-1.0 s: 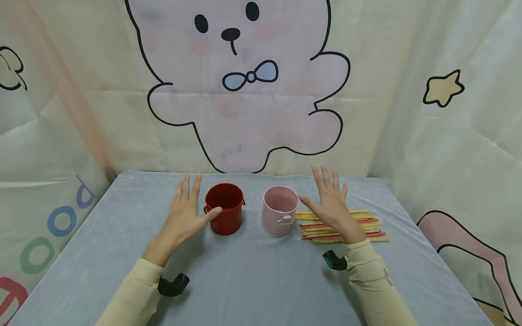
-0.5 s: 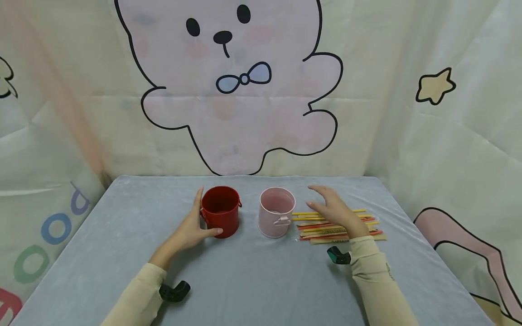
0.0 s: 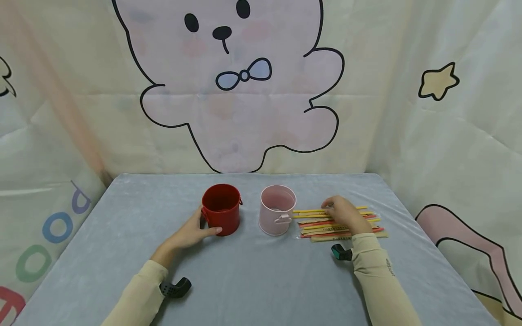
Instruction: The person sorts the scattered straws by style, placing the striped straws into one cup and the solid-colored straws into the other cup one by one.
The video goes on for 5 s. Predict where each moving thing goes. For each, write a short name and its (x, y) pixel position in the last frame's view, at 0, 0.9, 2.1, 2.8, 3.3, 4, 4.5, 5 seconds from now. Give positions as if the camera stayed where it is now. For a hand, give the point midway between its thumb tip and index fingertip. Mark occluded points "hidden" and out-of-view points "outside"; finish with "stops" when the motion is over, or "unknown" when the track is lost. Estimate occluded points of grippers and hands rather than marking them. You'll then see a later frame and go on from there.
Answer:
yellow wrapped straw: (330, 210) (331, 204) (332, 169) (338, 165) (320, 156) (288, 167) (259, 184) (246, 194)
right hand: (327, 210) (331, 205) (331, 173) (333, 167) (319, 157) (286, 168) (260, 184) (248, 195)

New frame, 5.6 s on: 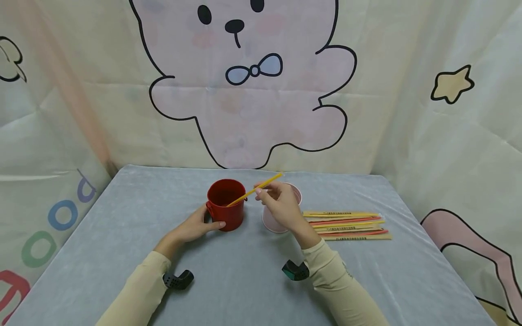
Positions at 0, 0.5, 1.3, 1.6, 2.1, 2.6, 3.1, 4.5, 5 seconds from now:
yellow wrapped straw: (334, 215) (334, 215) (334, 215) (334, 215) (334, 215) (334, 215) (335, 215) (338, 212) (340, 201)
right hand: (258, 189) (269, 192) (305, 194) (315, 191) (329, 192) (333, 205) (335, 215) (337, 213) (341, 201)

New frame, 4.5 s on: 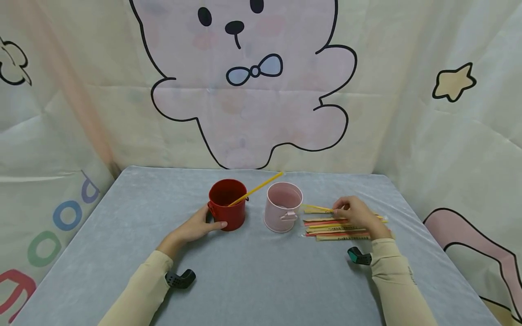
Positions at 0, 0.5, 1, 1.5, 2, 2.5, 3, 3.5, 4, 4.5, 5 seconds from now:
yellow wrapped straw: (338, 211) (341, 200) (340, 191) (342, 186) (336, 185) (337, 184) (320, 178) (287, 176) (277, 166) (272, 164) (264, 163)
right hand: (338, 213) (342, 200) (342, 191) (346, 185) (339, 189) (335, 191) (318, 181) (288, 177) (280, 164) (278, 160) (266, 160)

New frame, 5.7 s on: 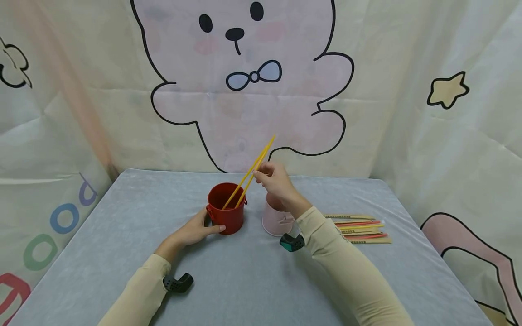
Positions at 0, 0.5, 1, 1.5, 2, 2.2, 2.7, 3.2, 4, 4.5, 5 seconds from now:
yellow wrapped straw: (255, 170) (250, 181) stops
right hand: (257, 173) (257, 175) (277, 176) (306, 190) (327, 207) (329, 215) (337, 227) (337, 227) (338, 228) (337, 225) (343, 218)

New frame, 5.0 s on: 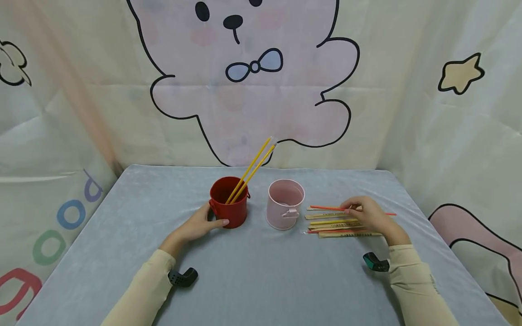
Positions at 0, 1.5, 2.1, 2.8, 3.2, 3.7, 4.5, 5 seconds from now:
red wrapped straw: (352, 210) (350, 185) (338, 177) (312, 170) (307, 168) (309, 165) (283, 175) (265, 188)
right hand: (347, 212) (354, 186) (343, 178) (314, 172) (308, 169) (309, 166) (284, 176) (267, 190)

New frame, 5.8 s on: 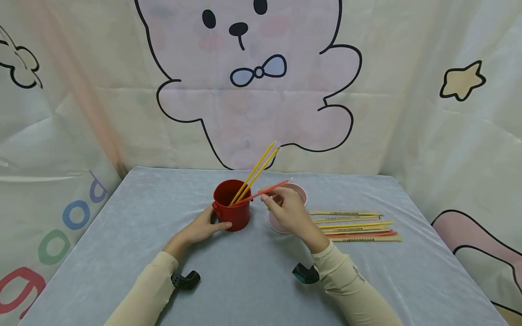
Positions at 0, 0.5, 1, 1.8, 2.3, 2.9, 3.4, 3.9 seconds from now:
yellow wrapped straw: (352, 225) (352, 225) (352, 225) (352, 225) (352, 225) (352, 225) (351, 224) (351, 211)
right hand: (263, 197) (276, 188) (301, 185) (330, 205) (337, 217) (339, 225) (341, 227) (341, 211)

